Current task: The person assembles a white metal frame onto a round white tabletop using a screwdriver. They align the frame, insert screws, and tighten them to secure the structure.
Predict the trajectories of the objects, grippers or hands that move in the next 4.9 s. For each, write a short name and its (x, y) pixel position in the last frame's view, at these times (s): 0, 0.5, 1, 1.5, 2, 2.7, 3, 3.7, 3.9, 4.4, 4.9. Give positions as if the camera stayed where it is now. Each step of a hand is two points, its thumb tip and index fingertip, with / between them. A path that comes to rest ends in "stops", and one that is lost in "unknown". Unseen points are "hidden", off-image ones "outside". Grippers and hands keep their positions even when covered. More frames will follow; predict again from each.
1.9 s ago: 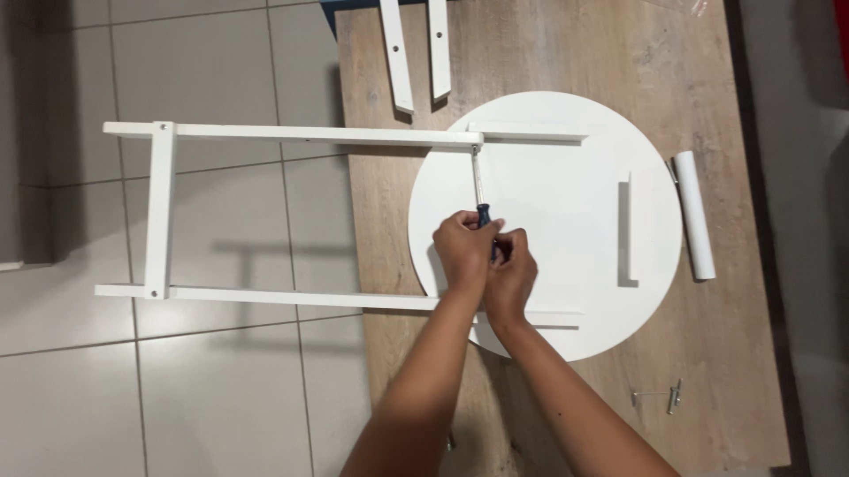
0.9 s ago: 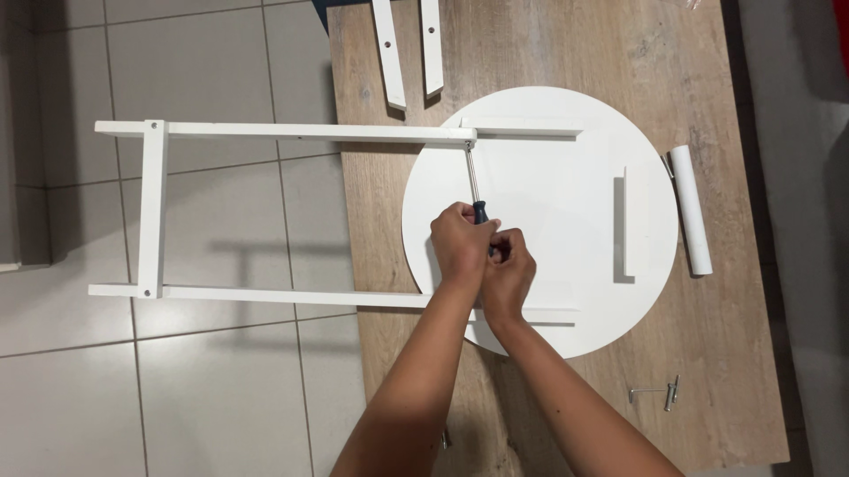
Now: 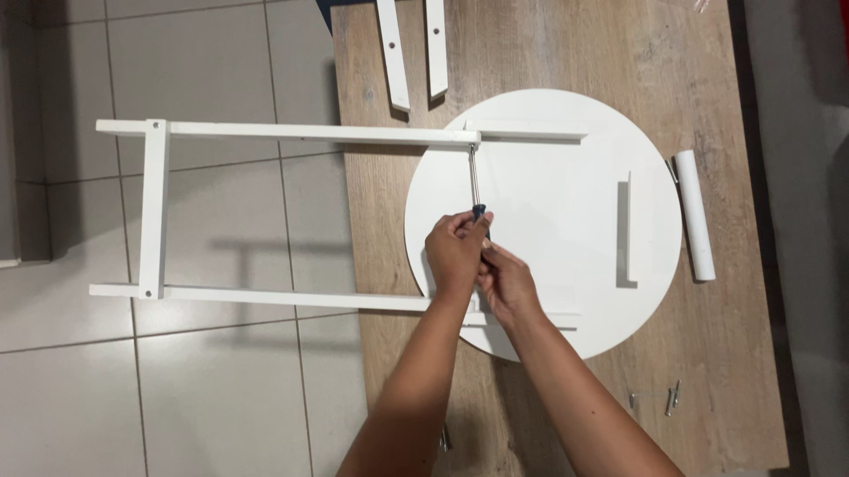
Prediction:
blue-handled screwdriver: (479, 211) (478, 191) (468, 200) (467, 230) (472, 219) stops
round white tabletop: (543, 225) (538, 206) (535, 205) (533, 239) (546, 242) stops
white leg frame: (280, 216) (282, 191) (286, 196) (278, 232) stops
left hand: (490, 217)/(478, 221) (489, 215)/(476, 227) (462, 231)/(455, 202) (468, 266)/(450, 235) (473, 218)/(468, 217) (470, 227)/(465, 226) (468, 226)/(463, 228) (467, 226)/(465, 225) (468, 225)/(465, 224) (470, 230)/(463, 229) (478, 227)/(468, 228)
right hand: (486, 247)/(474, 246) (479, 220)/(486, 221) (474, 225)/(478, 228) (478, 254)/(474, 259) (468, 253)/(461, 249) (467, 252)/(468, 257) (465, 252)/(467, 255) (465, 253)/(469, 254) (464, 253)/(469, 254) (470, 255)/(473, 252) (477, 248)/(467, 277)

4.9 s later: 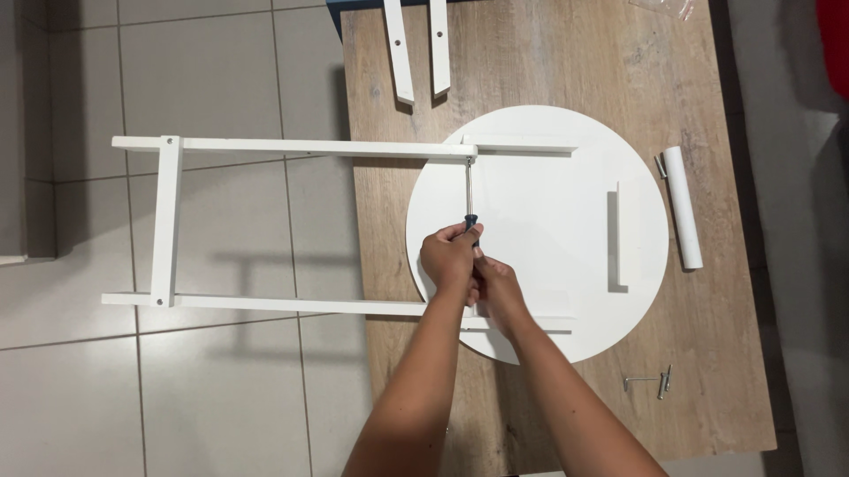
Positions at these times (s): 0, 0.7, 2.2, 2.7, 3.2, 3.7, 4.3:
left hand: (478, 227)/(468, 229) (489, 234)/(476, 240) (483, 228)/(484, 226) (502, 229)/(487, 238) (485, 228)/(482, 237) (493, 230)/(486, 239) (499, 234)/(485, 247)
right hand: (477, 248)/(467, 276) (477, 261)/(475, 263) (494, 249)/(475, 261) (484, 248)/(497, 256) (494, 252)/(488, 271) (484, 258)/(493, 258) (483, 261)/(482, 262)

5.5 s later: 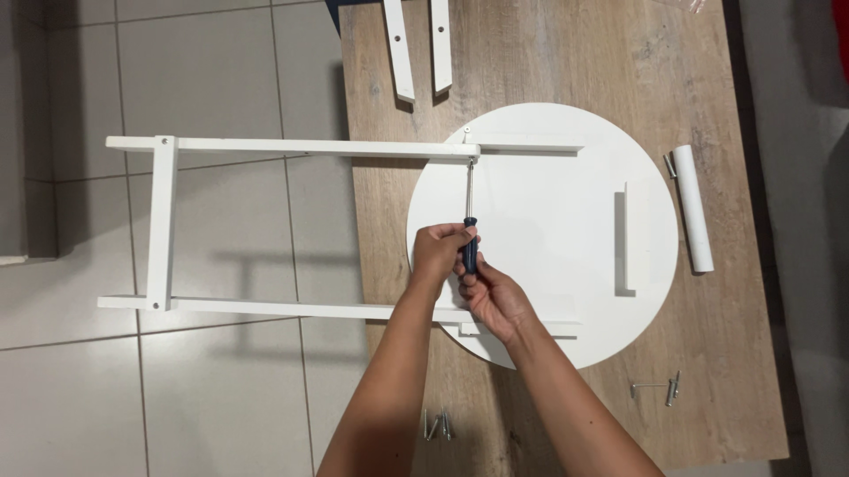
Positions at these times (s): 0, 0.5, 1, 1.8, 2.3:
blue-handled screwdriver: (470, 223) (478, 222) (478, 211) (481, 215) (488, 207)
left hand: (475, 227)/(477, 233) (488, 235)/(480, 241) (471, 220)/(475, 225) (472, 227)/(473, 226) (470, 211)/(460, 172)
right hand: (479, 253)/(463, 258) (474, 262)/(485, 255) (488, 247)/(478, 252) (489, 253)/(486, 244) (489, 230)/(479, 238)

